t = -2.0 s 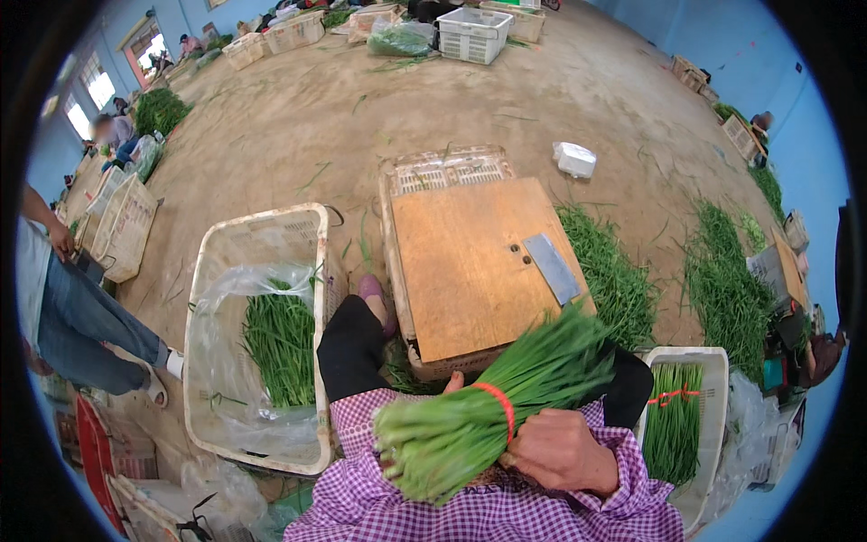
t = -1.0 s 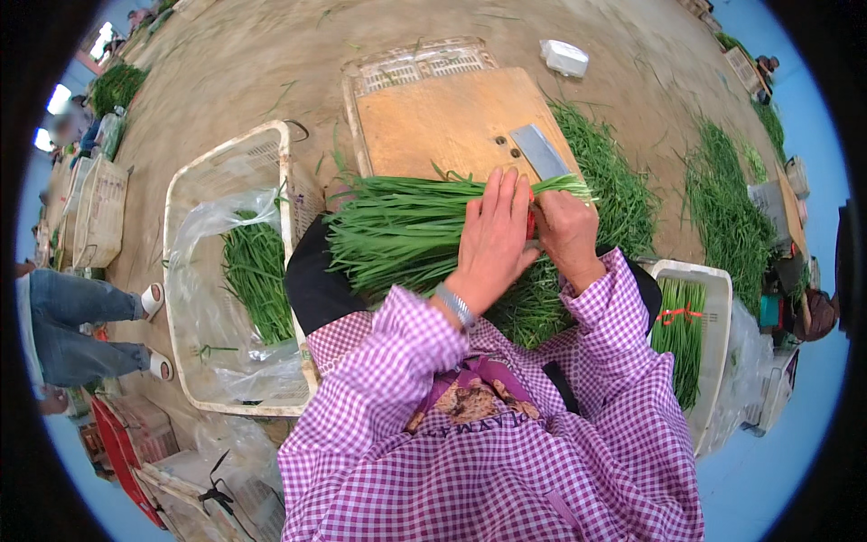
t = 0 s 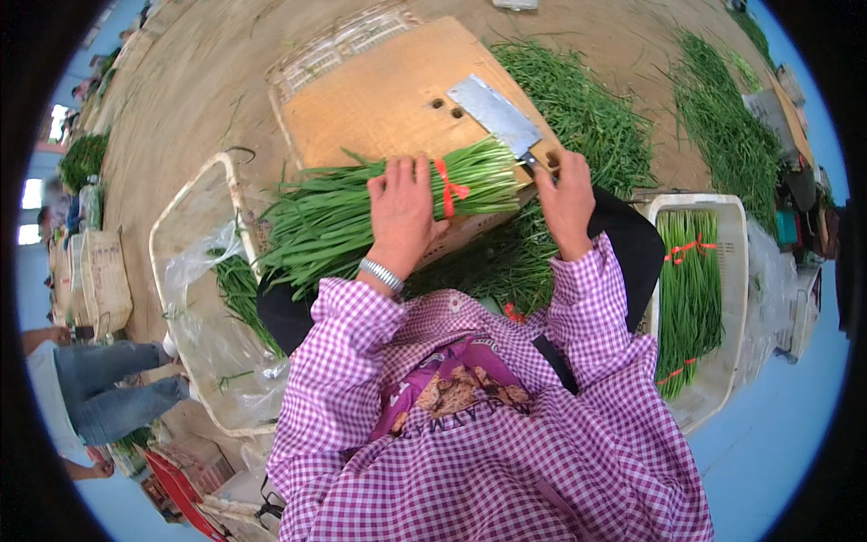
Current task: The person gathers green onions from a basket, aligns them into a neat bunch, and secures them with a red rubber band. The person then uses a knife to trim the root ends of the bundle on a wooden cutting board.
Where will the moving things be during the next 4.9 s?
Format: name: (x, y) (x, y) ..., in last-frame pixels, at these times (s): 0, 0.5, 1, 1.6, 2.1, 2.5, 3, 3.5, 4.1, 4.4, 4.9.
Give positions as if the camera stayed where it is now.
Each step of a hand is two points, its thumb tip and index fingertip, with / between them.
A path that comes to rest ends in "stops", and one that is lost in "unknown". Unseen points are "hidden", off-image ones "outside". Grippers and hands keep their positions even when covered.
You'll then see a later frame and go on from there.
green onion bunch with red band: (382, 210) (395, 197) (384, 181) (385, 179) (382, 178) (380, 179) (380, 176) (380, 193) (379, 204) stops
cleaver with black handle: (499, 118) (517, 118) (536, 145) (526, 154) (511, 152) (489, 142) (584, 116) (507, 122) stops
left hand: (442, 217)/(423, 155) (469, 209)/(468, 133) (459, 187)/(452, 140) (457, 185)/(452, 144) (458, 185)/(455, 146) (456, 191)/(456, 150) (456, 187)/(454, 139) (431, 221)/(418, 155) (435, 212)/(428, 172) stops
right hand: (539, 168)/(553, 157) (538, 159)/(552, 148) (542, 210)/(551, 198) (536, 229)/(549, 217) (521, 220)/(534, 217) (504, 202)/(511, 197) (585, 167)/(594, 169) (520, 170)/(534, 157) (508, 168)/(516, 170) (521, 173)/(528, 176) (544, 169)/(540, 174)

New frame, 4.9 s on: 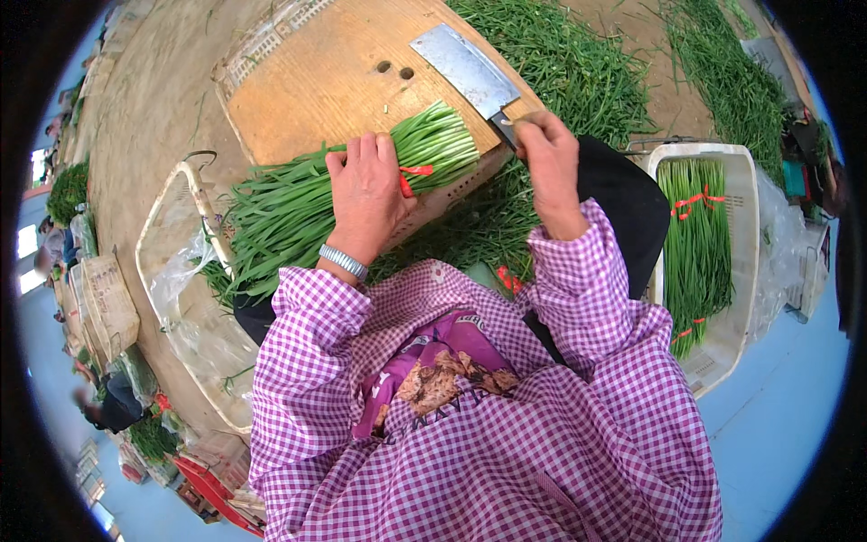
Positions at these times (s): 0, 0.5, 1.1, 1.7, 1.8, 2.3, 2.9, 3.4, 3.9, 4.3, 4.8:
green onion bunch with red band: (339, 190) (342, 190) (337, 193) (341, 188) (341, 183) (336, 186) (338, 191) (340, 197) (328, 207) (332, 208) (375, 201)
left hand: (400, 192)/(385, 146) (402, 192)/(387, 147) (407, 193)/(390, 147) (407, 185)/(387, 146) (405, 178)/(382, 141) (403, 183)/(383, 145) (403, 181)/(384, 144) (414, 190)/(392, 144) (464, 288)/(427, 236) (466, 287)/(452, 255) (379, 237)/(403, 215)
right hand: (517, 123)/(513, 130) (461, 135)/(482, 131) (463, 129)/(479, 127) (529, 195)/(518, 189) (531, 194)/(525, 182) (461, 126)/(476, 122) (458, 142)/(461, 127) (521, 123)/(525, 97) (438, 174)/(386, 122) (430, 215)/(420, 163) (460, 249)/(434, 259)

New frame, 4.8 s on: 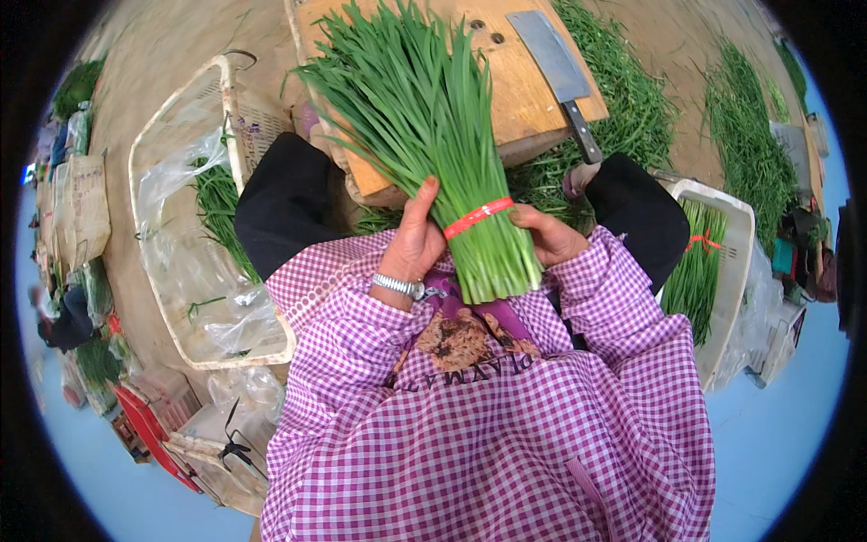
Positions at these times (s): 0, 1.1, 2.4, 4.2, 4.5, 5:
green onion bunch with red band: (433, 142) (430, 165) (418, 163) (416, 152) (416, 148) (408, 144)
left hand: (427, 178)/(450, 167) (402, 173)/(424, 163) (414, 184)/(428, 169) (429, 193)/(434, 177) (440, 193)/(440, 178) (447, 198)/(440, 179)
right hand: (509, 211)/(476, 217) (473, 203)/(449, 203) (499, 260)/(511, 258) (456, 244)/(471, 206) (453, 241)/(469, 203) (427, 110)/(439, 103)

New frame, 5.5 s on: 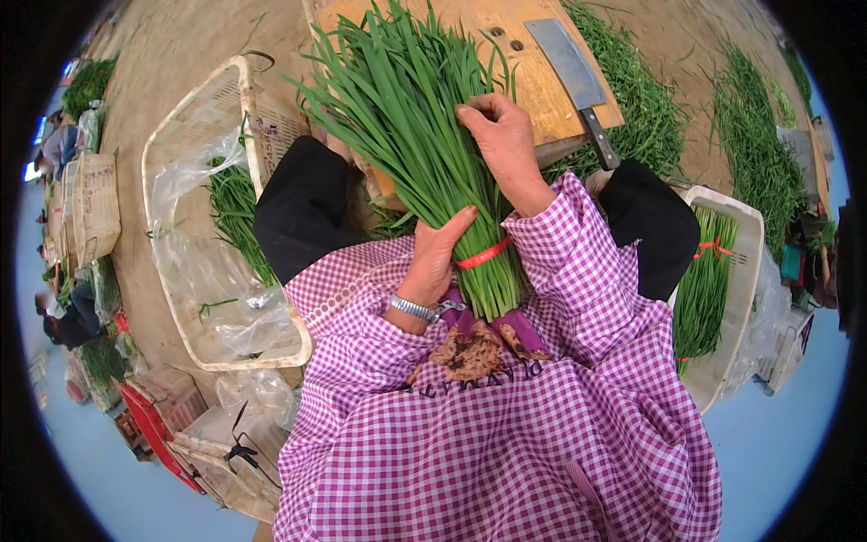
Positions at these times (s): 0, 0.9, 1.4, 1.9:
green onion bunch with red band: (431, 156) (440, 151) (449, 148) (479, 153)
left hand: (471, 210)/(463, 195) (483, 210)/(469, 187) (490, 204)/(467, 184) (495, 210)/(457, 183)
right hand: (459, 109)/(463, 109) (484, 159)/(515, 133) (500, 134)/(521, 125) (502, 250)/(496, 218)

